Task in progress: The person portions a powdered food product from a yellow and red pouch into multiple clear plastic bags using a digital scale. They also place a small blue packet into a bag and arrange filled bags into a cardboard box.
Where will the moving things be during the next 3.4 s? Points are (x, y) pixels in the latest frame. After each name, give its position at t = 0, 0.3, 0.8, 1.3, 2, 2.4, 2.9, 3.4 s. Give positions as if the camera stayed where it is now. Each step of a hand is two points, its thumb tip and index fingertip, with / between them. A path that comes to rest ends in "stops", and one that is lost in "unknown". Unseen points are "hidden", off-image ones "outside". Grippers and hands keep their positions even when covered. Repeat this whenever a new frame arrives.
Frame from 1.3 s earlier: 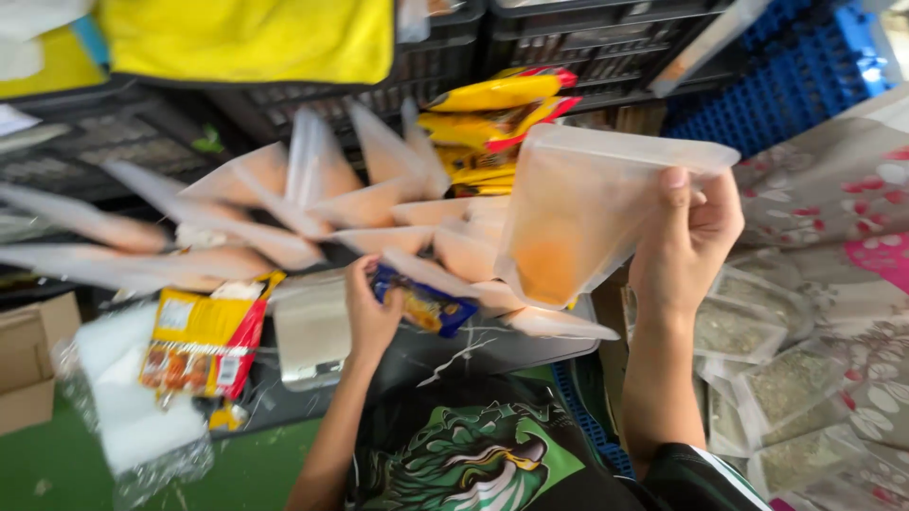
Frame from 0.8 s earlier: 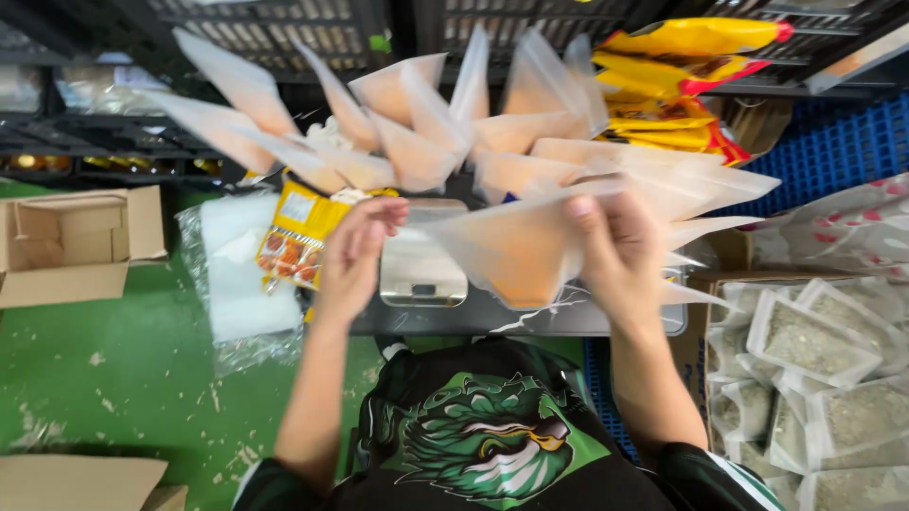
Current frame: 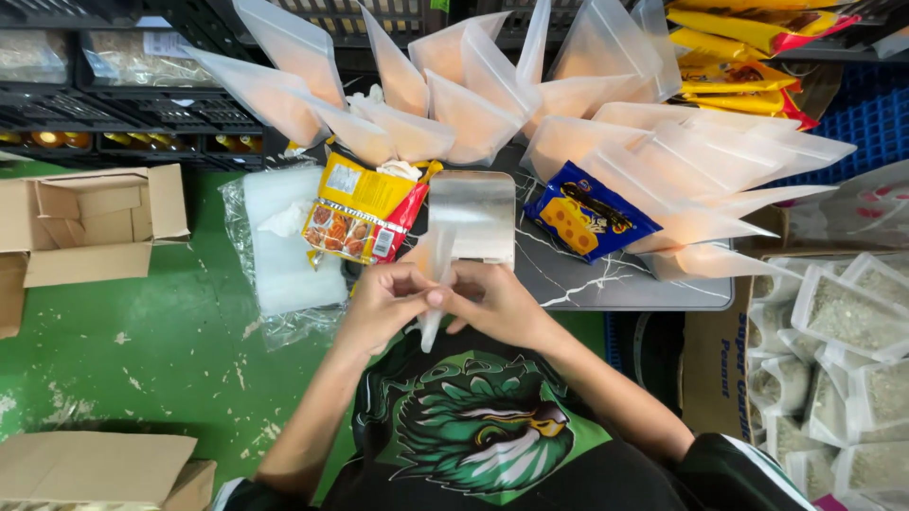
clear plastic bag with orange powder: (433, 277) (467, 311) (482, 288) (504, 262) (487, 216) (495, 224) (515, 217) (492, 214)
left hand: (450, 303)/(441, 300) (483, 336)/(472, 331) (483, 318)/(476, 325) (485, 299)/(480, 305) (510, 257)/(498, 264) (460, 249)/(444, 238) (452, 236)/(450, 246) (449, 251)/(446, 250)
right hand: (433, 299)/(438, 305) (471, 322)/(459, 330) (486, 323)/(494, 329) (508, 300)/(519, 316) (510, 236)/(498, 223) (531, 220)/(535, 220) (584, 209)/(573, 212) (540, 199)/(541, 203)

